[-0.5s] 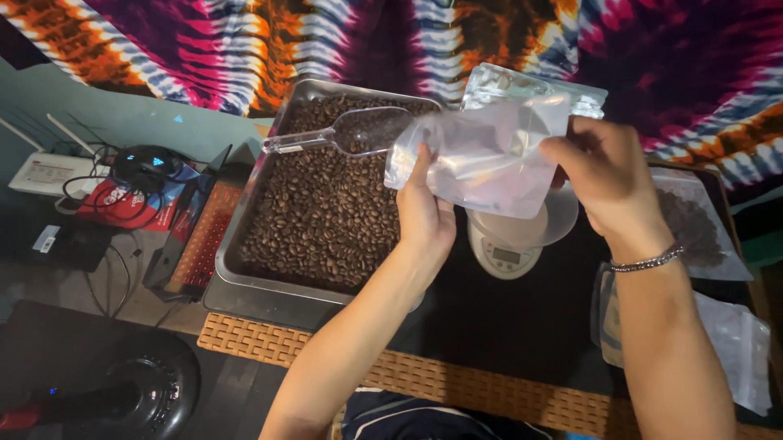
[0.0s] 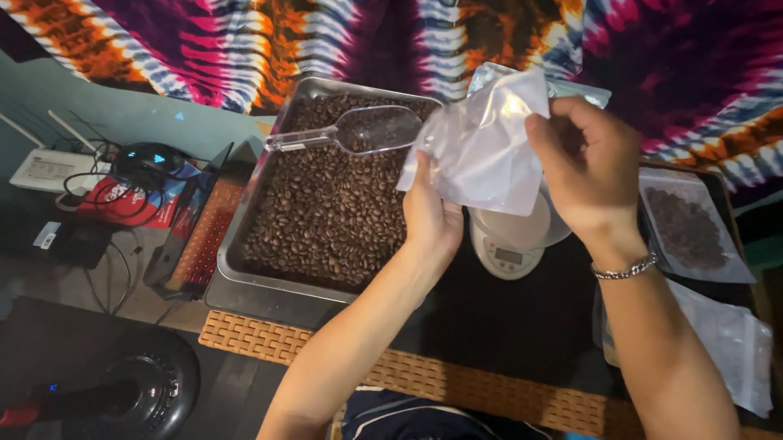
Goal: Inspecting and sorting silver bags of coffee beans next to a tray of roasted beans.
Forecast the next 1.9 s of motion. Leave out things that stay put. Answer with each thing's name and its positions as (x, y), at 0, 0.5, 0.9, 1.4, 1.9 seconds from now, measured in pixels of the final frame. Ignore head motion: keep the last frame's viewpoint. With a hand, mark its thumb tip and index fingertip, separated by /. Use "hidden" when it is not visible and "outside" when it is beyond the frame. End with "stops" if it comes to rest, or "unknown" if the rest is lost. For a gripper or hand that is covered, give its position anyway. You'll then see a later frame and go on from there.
empty translucent zip pouch: (480, 147) (482, 145) (483, 159) (526, 230) (564, 274)
left hand: (420, 153)/(436, 144) (422, 150)/(441, 146) (425, 156)/(435, 145) (529, 178)/(520, 183) (535, 195)/(535, 202)
right hand: (533, 119)/(536, 128) (542, 116)/(547, 95) (561, 148)/(563, 109) (566, 178)/(567, 169) (616, 226)/(635, 248)

